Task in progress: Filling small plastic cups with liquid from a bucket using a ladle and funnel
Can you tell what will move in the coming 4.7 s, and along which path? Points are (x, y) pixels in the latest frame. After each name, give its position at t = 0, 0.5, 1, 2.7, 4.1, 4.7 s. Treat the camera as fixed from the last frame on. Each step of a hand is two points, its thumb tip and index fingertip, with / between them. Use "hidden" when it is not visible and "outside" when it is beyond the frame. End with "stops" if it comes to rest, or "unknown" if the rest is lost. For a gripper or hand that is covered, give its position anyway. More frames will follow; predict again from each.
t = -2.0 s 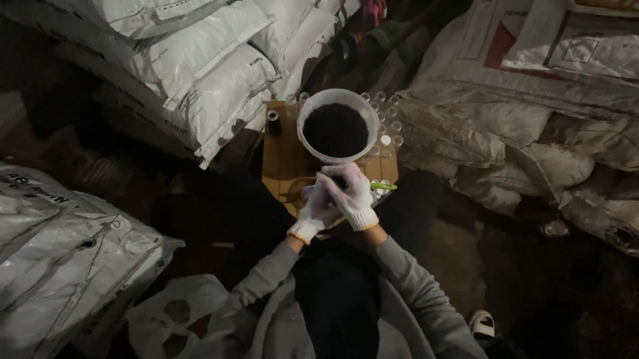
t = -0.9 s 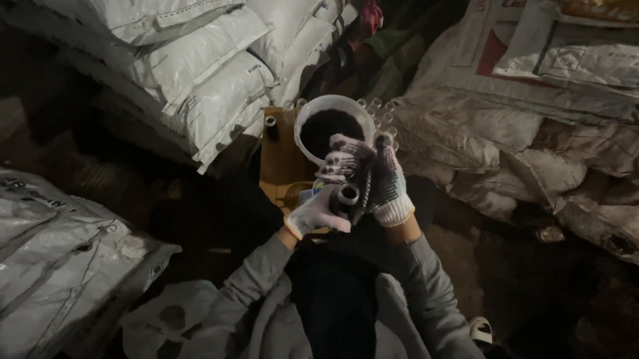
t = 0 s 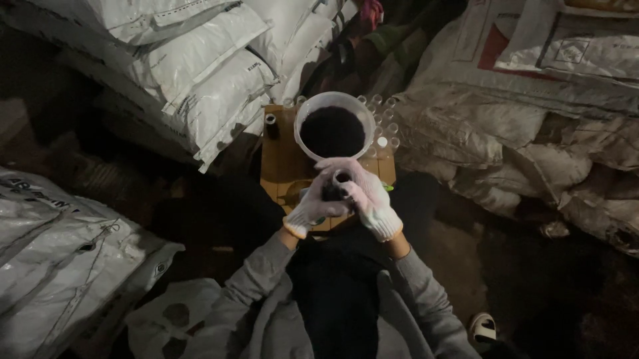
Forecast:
small bottle with dark contents: (338, 185) (343, 196) (344, 189) (350, 155) (354, 125) (335, 127)
left hand: (353, 213)/(346, 182) (344, 205)/(353, 174) (316, 189)/(332, 175) (331, 146)/(336, 127) (341, 119)/(351, 104) (338, 133)/(331, 114)
right hand: (331, 178)/(326, 164) (351, 187)/(339, 179) (324, 192)/(330, 169) (349, 146)/(347, 119) (352, 120)/(360, 92) (321, 164)/(337, 92)

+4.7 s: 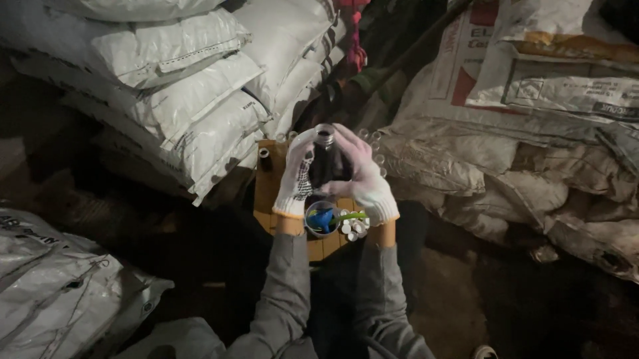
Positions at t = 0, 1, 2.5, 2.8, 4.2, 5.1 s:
small bottle with dark contents: (326, 156) (334, 172) (334, 183) (335, 182) (341, 184) (359, 180)
left hand: (329, 162)/(322, 144) (328, 166)/(328, 150) (332, 178)/(334, 168) (319, 175)/(325, 160) (338, 190)/(336, 168) (349, 173)/(359, 157)
right hand: (313, 190)/(326, 125) (321, 173)/(338, 145) (335, 174)/(338, 158) (341, 169)/(336, 161) (331, 214)/(335, 157) (346, 173)/(356, 157)

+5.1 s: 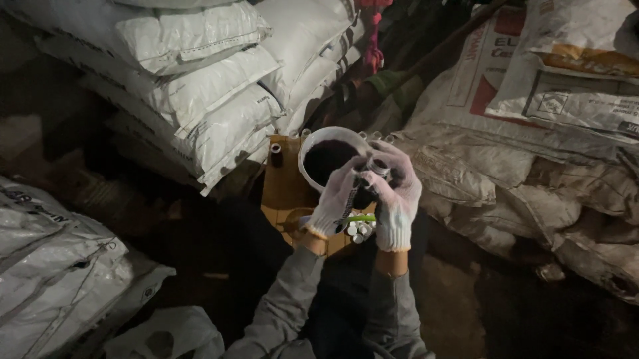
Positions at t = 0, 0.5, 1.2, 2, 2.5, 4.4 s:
small bottle with dark contents: (369, 182) (354, 181) (358, 187) (365, 186) stops
left hand: (359, 173)/(370, 158) (345, 174)/(361, 157) (356, 199)/(352, 166) (363, 190)/(372, 183) (357, 190)/(369, 177) (355, 186)/(364, 171)
right hand: (358, 173)/(369, 157) (357, 180)/(356, 151) (351, 182)/(351, 156) (382, 165)/(367, 157) (365, 166)/(366, 153) (357, 191)/(358, 171)

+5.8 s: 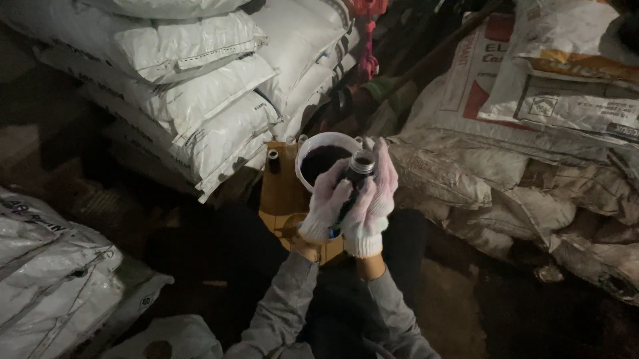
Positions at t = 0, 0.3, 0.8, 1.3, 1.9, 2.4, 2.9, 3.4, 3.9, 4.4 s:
small bottle with dark contents: (358, 177) (360, 176) (360, 186) (352, 175) (351, 182) (348, 180) (348, 195) (351, 193) (356, 198) (358, 211)
left hand: (352, 183)/(363, 165) (350, 177)/(358, 177) (355, 195)/(355, 194) (348, 175)/(354, 171) (357, 182)/(352, 165) (380, 182)/(370, 163) (377, 198)/(374, 183) (380, 196)/(379, 174) (378, 196)/(380, 186) (371, 219)/(384, 218)
right hand: (369, 181)/(378, 145) (388, 156)/(363, 136) (372, 151)/(366, 130) (377, 169)/(359, 147) (352, 179)/(359, 159) (373, 186)/(360, 178) (340, 200)/(344, 179) (323, 224)/(332, 186) (332, 231)/(341, 216) (332, 222)/(344, 199)

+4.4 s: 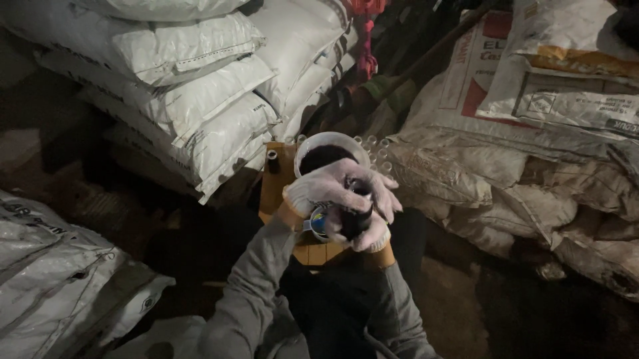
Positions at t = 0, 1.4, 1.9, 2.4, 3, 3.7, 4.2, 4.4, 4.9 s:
small bottle with dark contents: (355, 205) (343, 173) (332, 162) (342, 163) (339, 169) (287, 177) (272, 169) (277, 171) (300, 172)
left hand: (367, 211)/(381, 211) (373, 151)/(363, 150) (367, 143)/(356, 142) (367, 125)/(369, 135) (375, 156)/(364, 142) (328, 175)/(311, 156) (294, 178)/(284, 152) (306, 191)/(286, 163) (299, 201)/(290, 187)
right hand: (330, 217)/(342, 195) (312, 205)/(344, 166) (354, 182)/(346, 171) (364, 170)/(358, 145) (342, 158)/(340, 157) (331, 150)/(326, 143) (273, 183)/(270, 159) (279, 184)/(281, 162) (307, 189)/(311, 174)

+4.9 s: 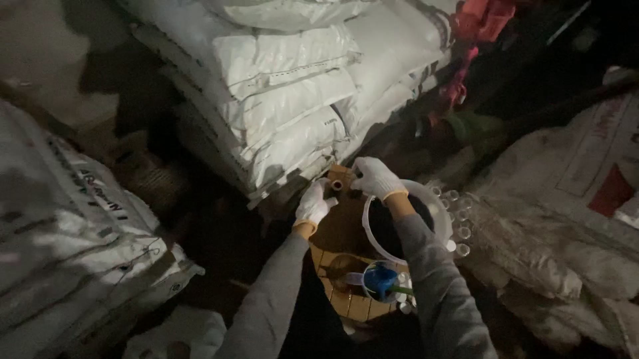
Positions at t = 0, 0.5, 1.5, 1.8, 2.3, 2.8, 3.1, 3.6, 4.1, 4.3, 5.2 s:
small bottle with dark contents: (355, 177) (350, 162) (360, 176) stops
small bottle with dark contents: (334, 189) (346, 190) (361, 194) (350, 197) (354, 197) (355, 186) stops
empty clear small bottle: hidden hidden hidden hidden (363, 194) (362, 195) (357, 200) (351, 211) (345, 228) (351, 235) (346, 235)
blue plastic funnel: (380, 280) (380, 280) (380, 280) (380, 280) (380, 280) (380, 280) (380, 280) (380, 280) (380, 280) (380, 280) (396, 251)
left hand: (341, 201)/(332, 185) (341, 198)/(335, 190) (356, 209)/(337, 183) (355, 207)/(340, 188) (344, 220)/(333, 192) (342, 225)/(323, 199) (345, 240)/(326, 220) (353, 222)/(349, 203) (359, 237)/(346, 218) (363, 243)/(350, 225) (356, 241)/(346, 223)
right hand: (351, 191)/(357, 176) (338, 173)/(346, 163) (351, 184)/(344, 178) (343, 190)/(342, 180) (361, 190)/(363, 181) (363, 198)/(368, 191) (354, 199)/(364, 192) (352, 226)/(365, 208) (378, 241)/(372, 227) (372, 250)/(369, 231) (364, 246)/(373, 239)

